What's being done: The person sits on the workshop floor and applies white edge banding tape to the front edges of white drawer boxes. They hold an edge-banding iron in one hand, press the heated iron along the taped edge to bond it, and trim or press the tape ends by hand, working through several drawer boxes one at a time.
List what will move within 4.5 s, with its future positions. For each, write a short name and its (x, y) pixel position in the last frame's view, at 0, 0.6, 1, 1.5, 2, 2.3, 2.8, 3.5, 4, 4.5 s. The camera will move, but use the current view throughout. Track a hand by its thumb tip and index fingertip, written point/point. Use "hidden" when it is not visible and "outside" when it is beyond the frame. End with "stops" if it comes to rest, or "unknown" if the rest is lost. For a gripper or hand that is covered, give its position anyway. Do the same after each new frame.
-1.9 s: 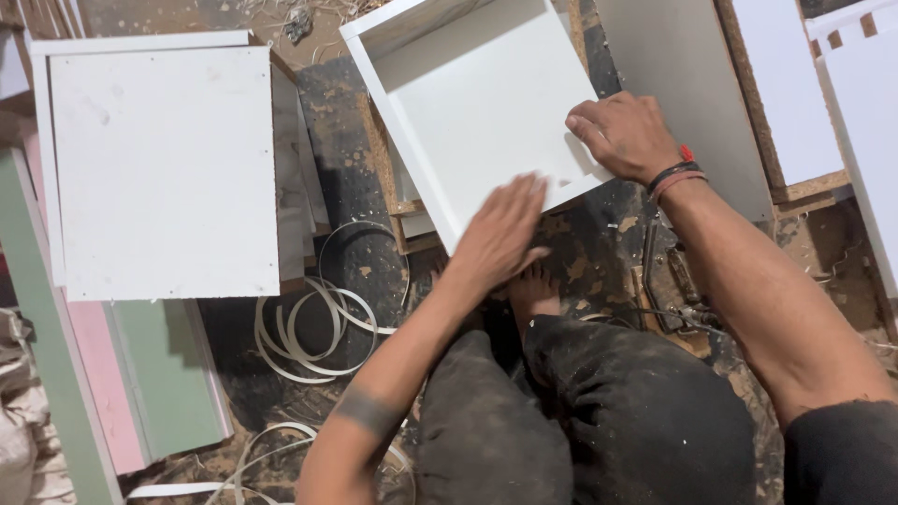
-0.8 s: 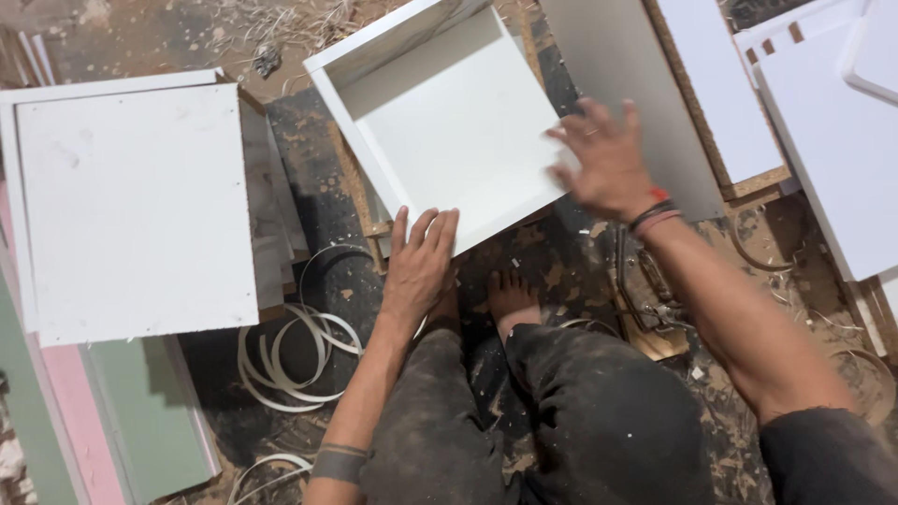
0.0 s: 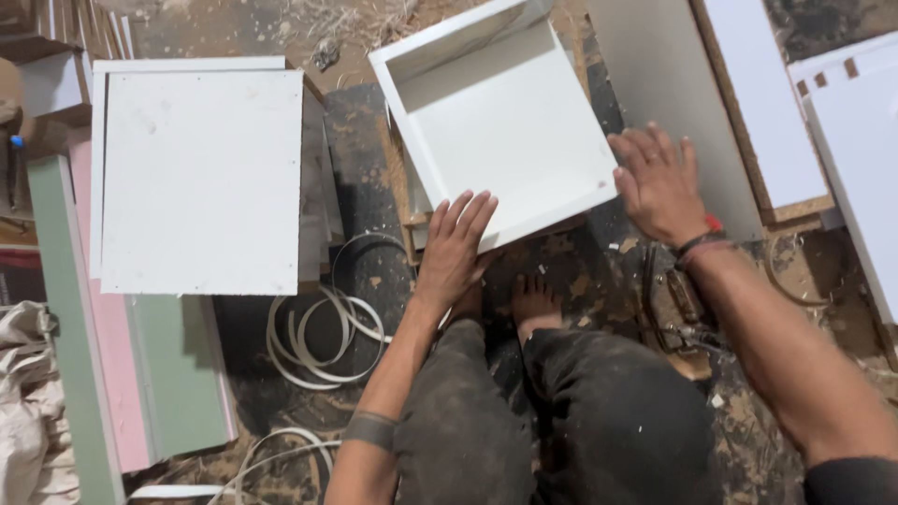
white drawer box: (491, 123) (499, 165) (498, 161) (330, 157) (206, 185) (195, 169) stops
long white edge banding strip: (334, 325) (334, 325) (334, 325) (334, 325) (334, 325) (360, 322) (370, 337) (442, 300) (471, 238) (481, 234)
left hand: (500, 254)/(489, 199) (406, 271)/(385, 266) (445, 272)/(449, 261) (261, 293)/(261, 269) (104, 297)/(144, 304) (412, 343)/(412, 328) (405, 342)/(406, 334) (452, 300)/(453, 290) (428, 256)/(429, 241) (432, 258)/(433, 236)
right hand: (617, 170)/(614, 136) (591, 255)/(583, 247) (579, 261)/(565, 257) (527, 288)/(503, 256) (536, 298)/(521, 285) (541, 301)/(532, 292) (515, 222)/(497, 193) (541, 276)/(528, 259) (617, 191)/(620, 186) (615, 193)/(622, 185)

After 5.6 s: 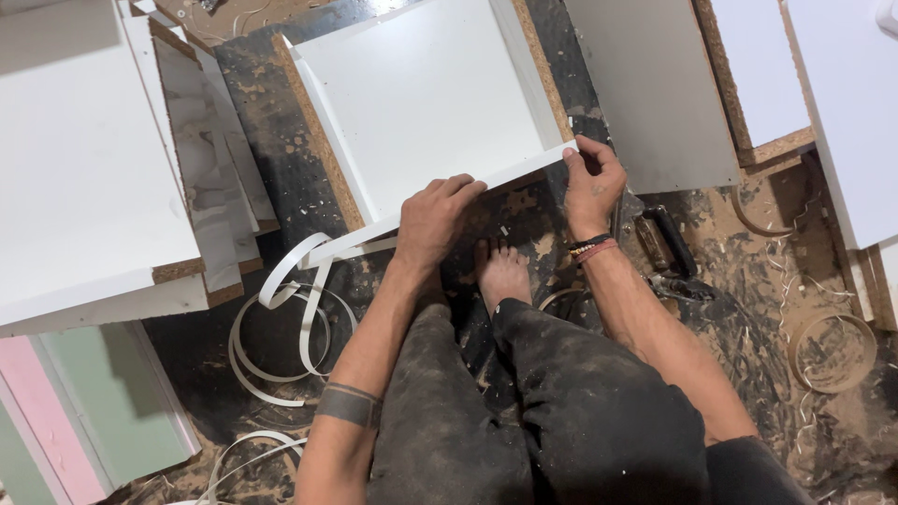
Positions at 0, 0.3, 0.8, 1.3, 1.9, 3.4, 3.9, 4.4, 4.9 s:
edge-banding iron with black handle: (657, 250) (657, 250) (639, 256) (559, 173) (501, 184) (428, 226) (360, 252) (353, 257) (359, 251)
long white edge banding strip: (421, 215) (420, 213) (417, 212) (395, 222) (369, 233) (406, 211) (383, 220) (385, 216) (384, 225)
left hand: (464, 202)/(479, 185) (468, 202)/(482, 186) (466, 201)/(482, 185) (468, 207)/(481, 188) (423, 222)/(434, 209) (373, 240)/(367, 231) (347, 238)/(346, 239) (346, 236)/(344, 238) (345, 262)/(340, 244)
right hand: (568, 148)/(576, 138) (631, 177)/(641, 164) (636, 217)/(649, 212) (567, 133)/(587, 129) (504, 143)/(527, 135) (424, 187)/(452, 173) (357, 213)/(388, 197) stops

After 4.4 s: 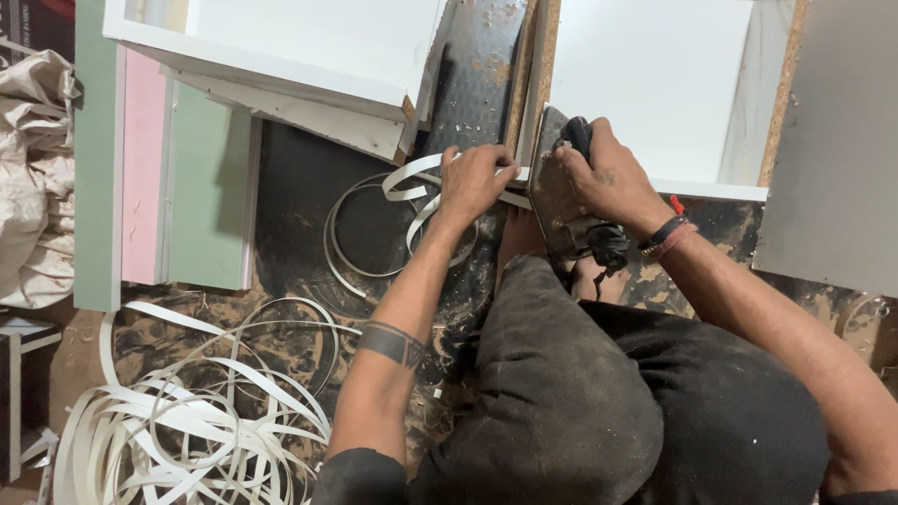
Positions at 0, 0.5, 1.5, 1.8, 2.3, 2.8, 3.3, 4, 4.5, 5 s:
edge-banding iron with black handle: (568, 182) (571, 181) (656, 190) (757, 208) (760, 330) (746, 322) (741, 305) (765, 300) (789, 295) (789, 295)
long white edge banding strip: (516, 174) (516, 180) (617, 187) stops
left hand: (517, 168)/(510, 168) (516, 187)/(523, 170) (536, 192)/(539, 173) (543, 181)/(543, 172) (545, 187)/(545, 176) (550, 184)/(553, 170) (574, 174)/(578, 154) (575, 140)/(583, 111) (637, 188)/(675, 151) (563, 188)/(584, 143)
right hand: (560, 147)/(588, 146) (562, 149)/(589, 147) (651, 156)/(674, 156) (779, 170)/(796, 169) (771, 301)/(777, 300) (753, 293)/(763, 302) (746, 288)/(766, 292) (653, 147)/(662, 136) (689, 154)/(693, 125) (573, 188)/(585, 134)

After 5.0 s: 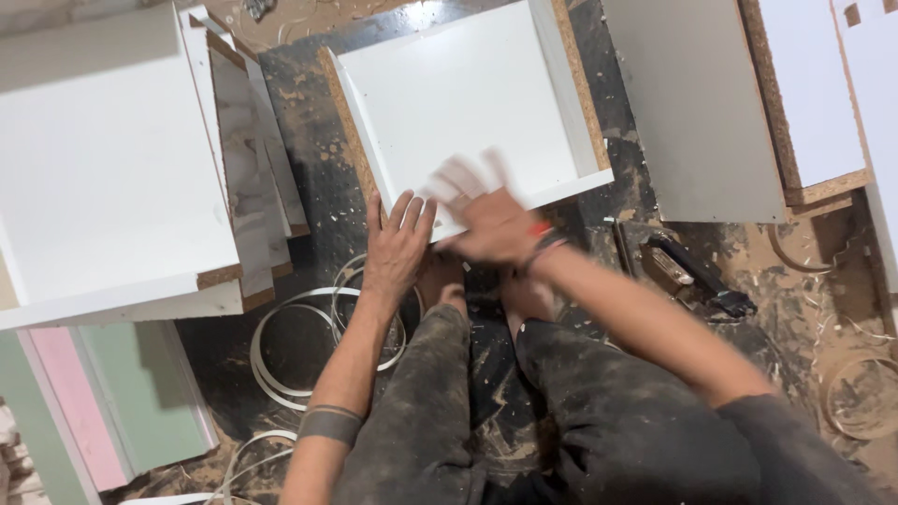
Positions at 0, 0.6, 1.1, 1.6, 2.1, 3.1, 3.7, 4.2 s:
white drawer box with raw chipboard edges: (466, 112) (466, 112) (466, 112) (473, 123) (461, 136) (461, 128) (459, 115) (459, 115)
white edge banding strip: (330, 293) (330, 293) (330, 293) (330, 293) (330, 293) (353, 305) (488, 276) (463, 200)
left hand: (433, 246)/(429, 200) (422, 230)/(426, 204) (424, 236)/(426, 204) (377, 217)/(391, 200) (491, 260)/(493, 233) (340, 278)/(335, 279) (455, 312)/(454, 284) (418, 233)/(412, 215)
right hand: (437, 246)/(426, 191) (515, 205)/(498, 164) (549, 175)/(553, 125) (566, 220)/(567, 208) (520, 216)/(563, 167) (508, 235)/(506, 195) (550, 240)/(539, 242) (596, 174)/(597, 174)

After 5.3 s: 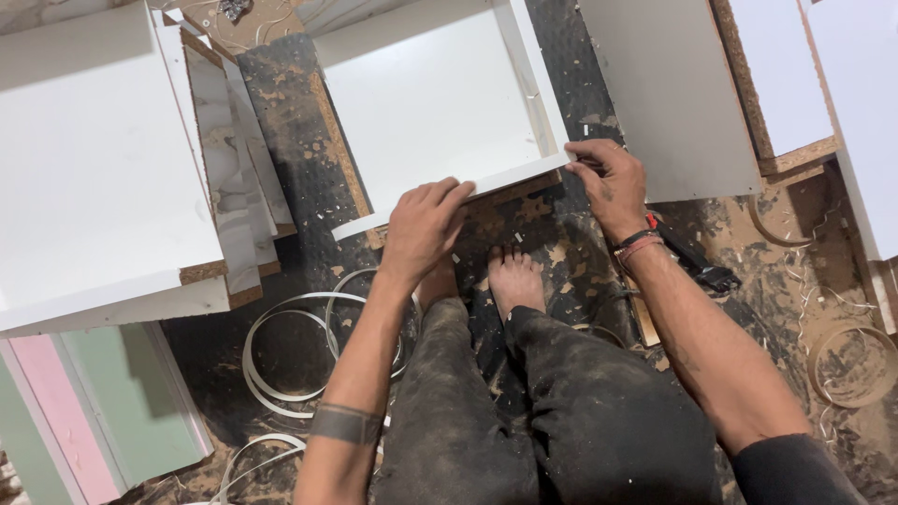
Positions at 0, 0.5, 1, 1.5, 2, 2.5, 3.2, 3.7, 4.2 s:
edge-banding iron with black handle: (676, 252) (676, 252) (651, 254) (632, 202) (559, 173) (449, 207) (557, 172) (403, 231) (387, 238)
white edge banding strip: (463, 189) (468, 190) (463, 197) (455, 201) (434, 206) (400, 222) (438, 207) (440, 203) (443, 201)
left hand: (463, 212)/(469, 186) (466, 200)/(470, 195) (459, 204)/(467, 196) (455, 204)/(466, 196) (453, 205)/(462, 196) (384, 234)/(387, 227) (392, 228)/(384, 223) (362, 228)/(356, 221) (368, 222)/(363, 226)
right hand: (573, 163)/(570, 147) (611, 176)/(615, 156) (648, 231)/(659, 232) (665, 153)/(665, 174) (568, 128)/(585, 122) (437, 171)/(457, 164) (558, 125)/(573, 109) (382, 199)/(407, 182) (374, 200)/(399, 188)

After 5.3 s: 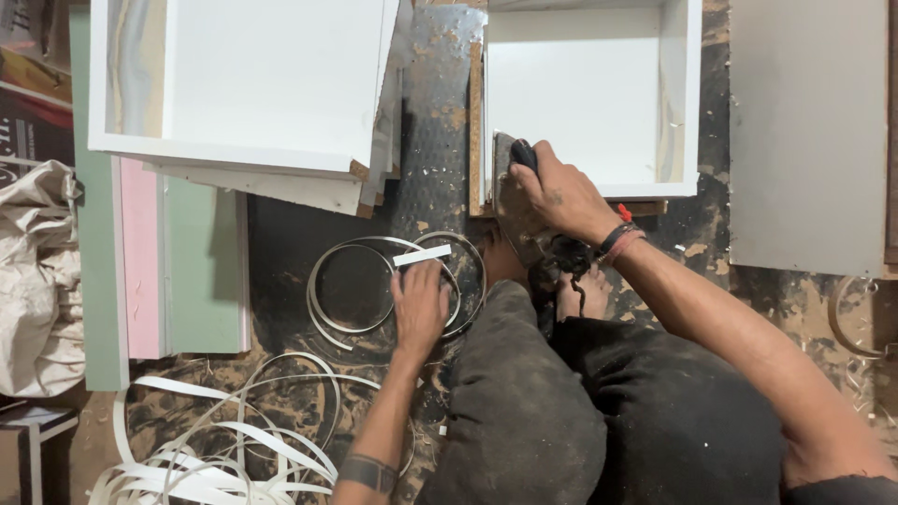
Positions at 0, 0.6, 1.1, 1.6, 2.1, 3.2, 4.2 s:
edge-banding iron with black handle: (526, 203) (647, 198) (560, 200) (568, 202) (740, 266) (725, 332) (760, 316)
left hand: (448, 289)/(438, 263) (485, 295)/(488, 281) (496, 306)/(498, 295) (475, 265)/(480, 249) (500, 202)/(497, 187) (504, 199)/(500, 186) (552, 212)/(563, 181)
right hand: (517, 168)/(538, 164) (665, 155)/(673, 156) (563, 160)/(572, 166) (561, 163)/(572, 165) (765, 243)/(754, 247) (727, 317)/(732, 295) (547, 184)/(551, 151)

